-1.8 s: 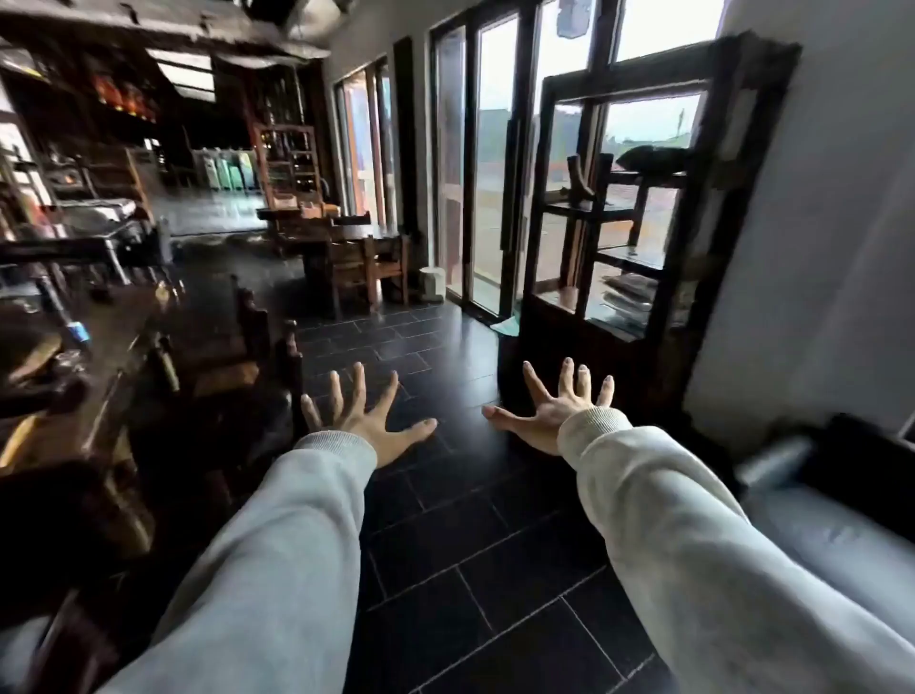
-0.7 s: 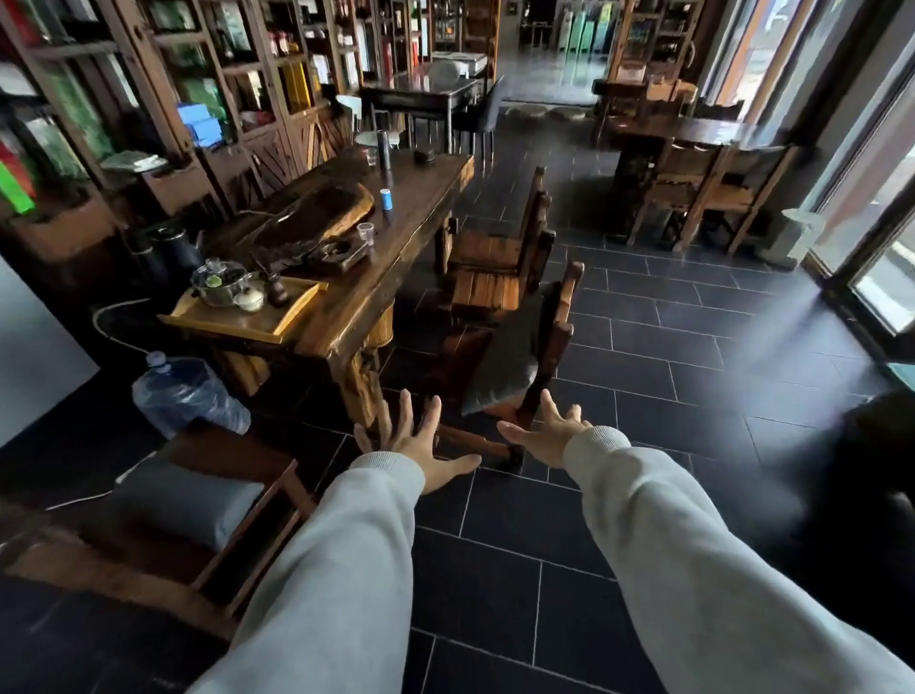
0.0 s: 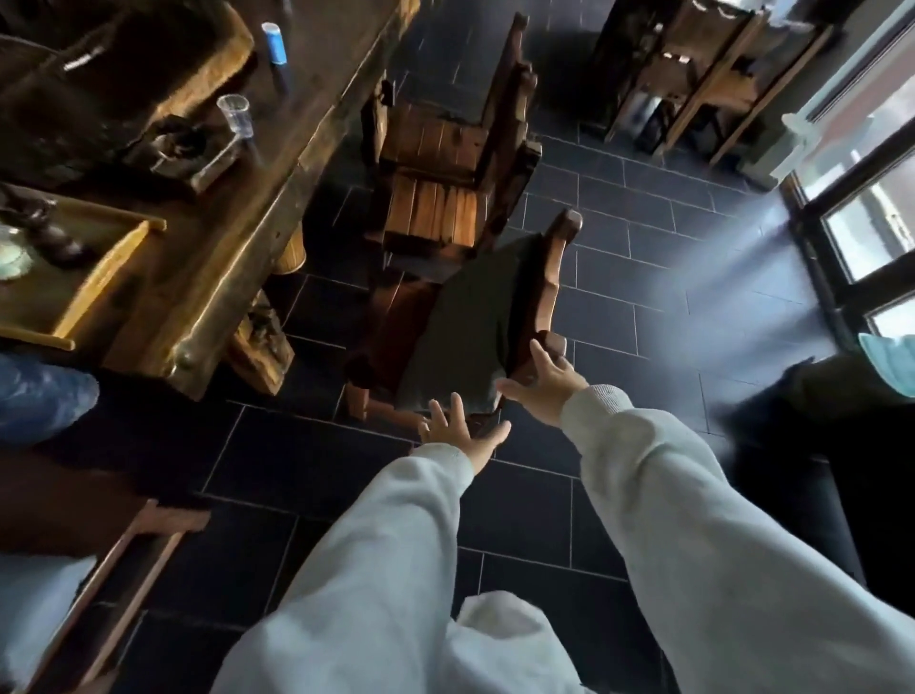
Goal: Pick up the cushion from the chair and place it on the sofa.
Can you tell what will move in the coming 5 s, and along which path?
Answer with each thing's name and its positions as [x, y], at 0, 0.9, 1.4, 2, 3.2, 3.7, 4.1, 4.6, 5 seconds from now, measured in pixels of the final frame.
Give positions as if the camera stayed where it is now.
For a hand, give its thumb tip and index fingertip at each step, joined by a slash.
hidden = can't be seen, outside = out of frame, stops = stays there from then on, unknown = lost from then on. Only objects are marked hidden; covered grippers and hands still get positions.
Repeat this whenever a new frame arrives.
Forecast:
large dark gray cushion: [469, 329] [476, 333] [451, 318] [489, 182] outside hidden hidden hidden hidden
left hand: [507, 423]/[453, 393] [514, 380]/[462, 392] [441, 334]/[417, 358] [431, 172]/[408, 175] outside outside outside unknown
right hand: [494, 380]/[531, 339] [530, 272]/[509, 238] [489, 239]/[489, 233] [575, 118]/[585, 121] unknown

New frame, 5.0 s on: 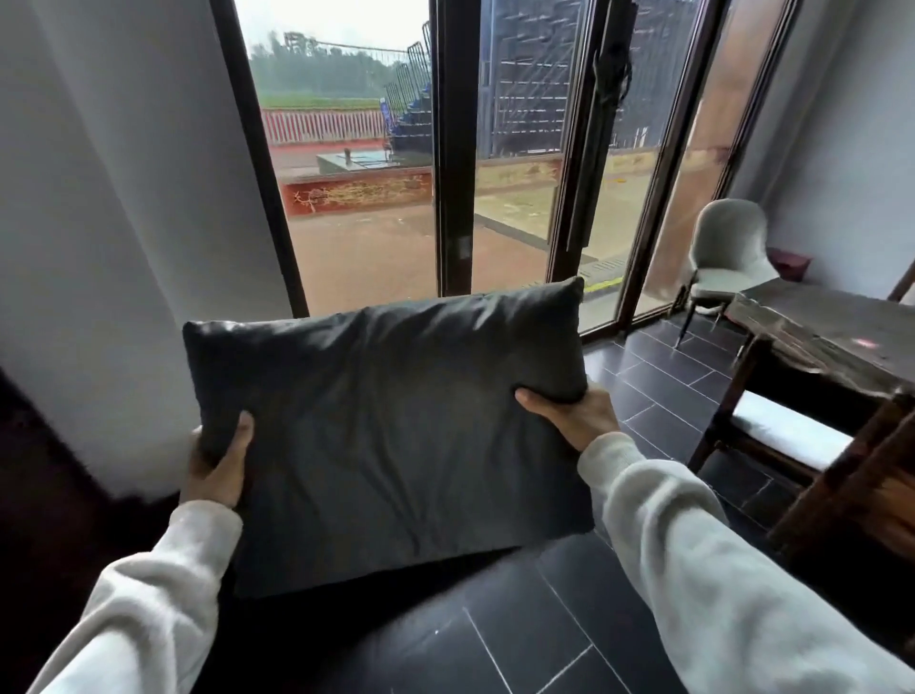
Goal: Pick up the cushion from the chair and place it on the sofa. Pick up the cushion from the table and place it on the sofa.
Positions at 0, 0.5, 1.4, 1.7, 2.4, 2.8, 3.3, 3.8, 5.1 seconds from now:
large dark gray cushion: [400, 436] [460, 357] [446, 313] [449, 316] [447, 320] [446, 323] [452, 296] hidden hidden
left hand: [247, 411]/[241, 425] [347, 354]/[339, 365] [386, 313]/[381, 332] [397, 312]/[391, 332] [403, 327]/[395, 328] [403, 329]/[389, 332] [450, 282]/[432, 273] [547, 216]/[539, 204] outside
right hand: [516, 396]/[544, 385] [530, 321]/[539, 316] [493, 291]/[500, 299] [485, 301]/[491, 305] [473, 304]/[477, 306] [473, 304]/[481, 309] [459, 274]/[467, 269] [551, 220]/[578, 215] unknown

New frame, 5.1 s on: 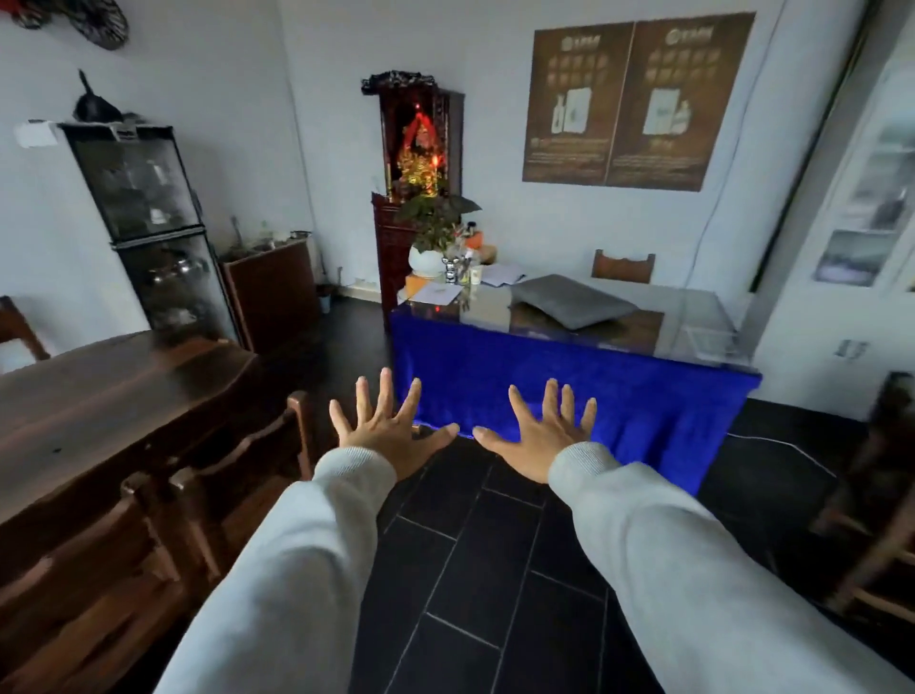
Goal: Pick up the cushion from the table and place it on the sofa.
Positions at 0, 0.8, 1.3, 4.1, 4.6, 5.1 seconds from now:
large gray zippered cushion: [572, 301] [572, 301] [572, 301] [689, 332] [693, 438] outside
left hand: [459, 423]/[416, 377] [579, 315]/[554, 303] [582, 291]/[559, 282] unknown
right hand: [476, 428]/[516, 384] [596, 318]/[626, 308] [600, 295]/[620, 291] [688, 325]/[679, 339] unknown

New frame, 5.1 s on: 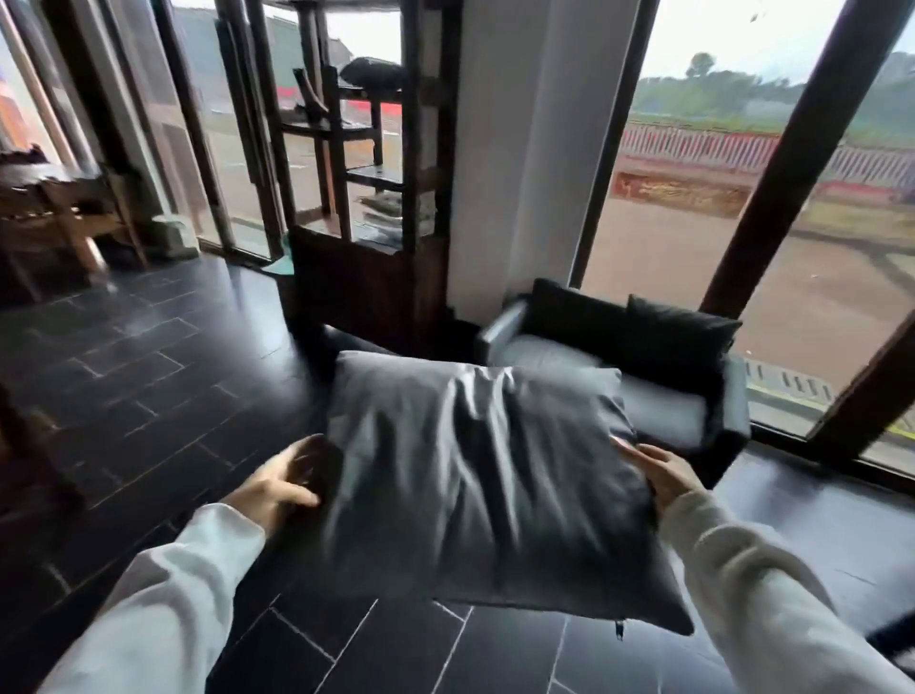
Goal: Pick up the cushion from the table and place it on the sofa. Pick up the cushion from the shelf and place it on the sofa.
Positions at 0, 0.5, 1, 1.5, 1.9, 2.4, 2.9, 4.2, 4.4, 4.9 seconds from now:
large gray zippered cushion: [486, 486] [601, 376] [587, 316] [576, 274] [586, 271] [588, 269] [581, 296] [579, 307] [579, 307] hidden
left hand: [310, 514]/[328, 446] [512, 364]/[506, 351] [510, 317]/[502, 301] [528, 259]/[522, 254] [548, 245]/[539, 251] [557, 243]/[547, 254] [560, 267]/[553, 272] [576, 260]/[573, 252] [586, 246]/[577, 237] [550, 205]/[530, 193]
right hand: [602, 441]/[616, 447] [677, 397]/[689, 395] [655, 313]/[662, 318] [630, 267]/[636, 278] [636, 268]/[640, 274] [628, 263]/[627, 275] [622, 293]/[633, 301] [597, 271]/[610, 268] [595, 246]/[605, 246] [562, 196]/[563, 195]

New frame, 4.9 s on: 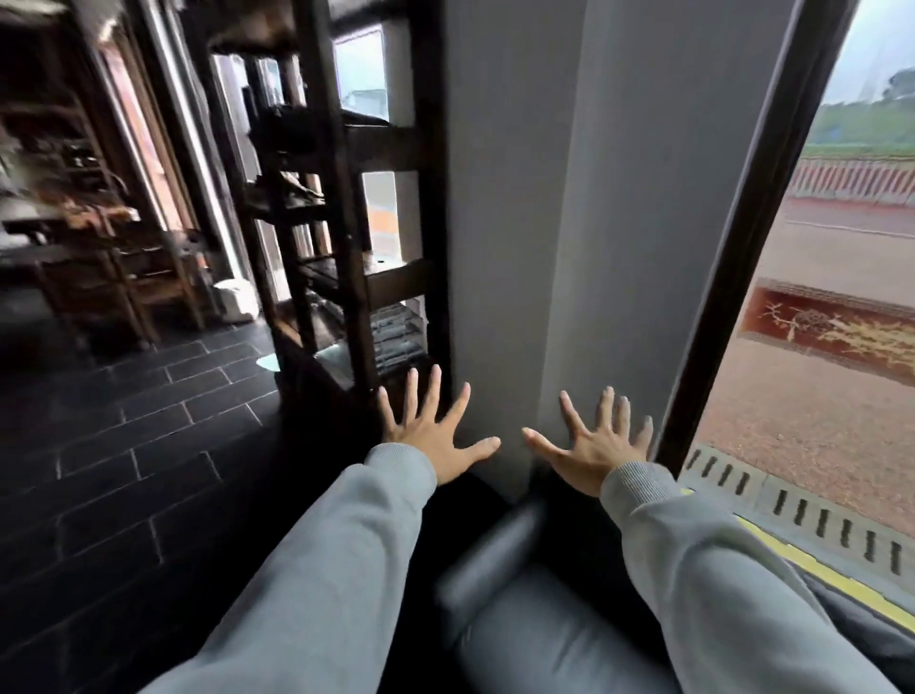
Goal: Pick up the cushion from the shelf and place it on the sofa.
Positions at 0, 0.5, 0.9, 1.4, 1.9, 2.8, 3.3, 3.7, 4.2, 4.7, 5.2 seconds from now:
small narrow gray cushion: [293, 129] [293, 129] [293, 129] [293, 129] [293, 129] [285, 121] [208, 129] [128, 170] [120, 208] [268, 349] [709, 626]
left hand: [497, 438]/[465, 383] [97, 443]/[57, 386] outside [121, 265]/[84, 203] [206, 204]/[183, 143] [283, 151]/[274, 112] [213, 157]/[194, 125] [81, 207]/[86, 188] [23, 203]/[45, 188] [170, 303]/[221, 307] [631, 503]/[604, 439]
right hand: [524, 427]/[561, 388] [131, 415]/[216, 342] [40, 355]/[123, 288] [188, 247]/[212, 187] [246, 188]/[254, 143] [285, 150]/[280, 134] [222, 154]/[224, 109] [197, 160]/[246, 159] [184, 190]/[260, 207] [326, 362]/[388, 393] outside

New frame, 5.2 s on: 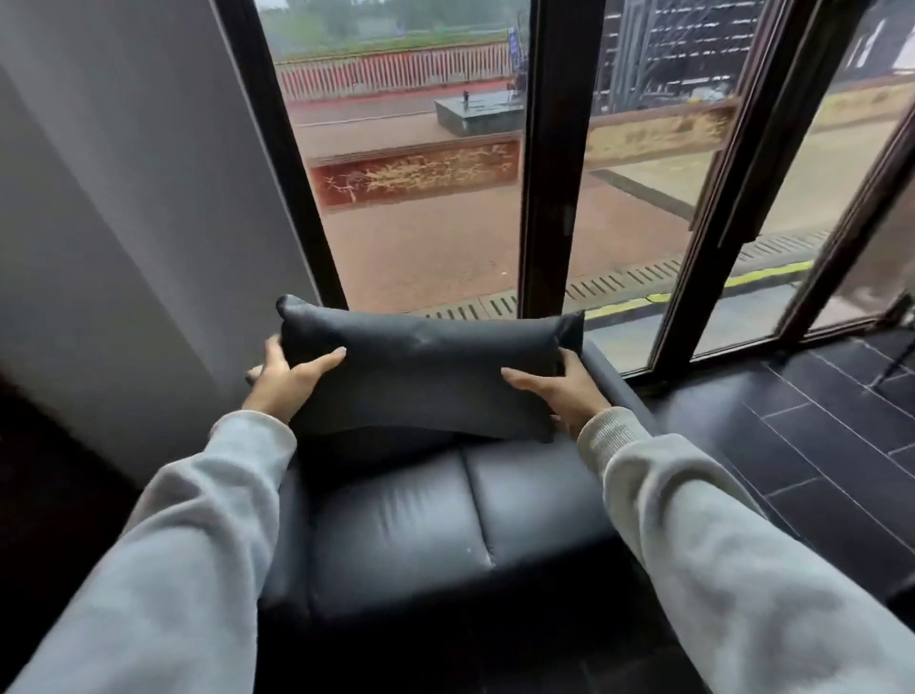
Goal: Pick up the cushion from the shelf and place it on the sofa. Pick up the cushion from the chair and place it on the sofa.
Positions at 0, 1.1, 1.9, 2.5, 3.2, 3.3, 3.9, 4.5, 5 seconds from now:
small narrow gray cushion: [429, 375] [611, 417] [605, 415] [605, 415] hidden hidden hidden hidden hidden
left hand: [343, 346]/[291, 328] [592, 389]/[584, 381] [614, 408]/[616, 380] outside unknown
right hand: [501, 372]/[535, 348] [641, 451]/[654, 457] [638, 438]/[679, 439] outside unknown

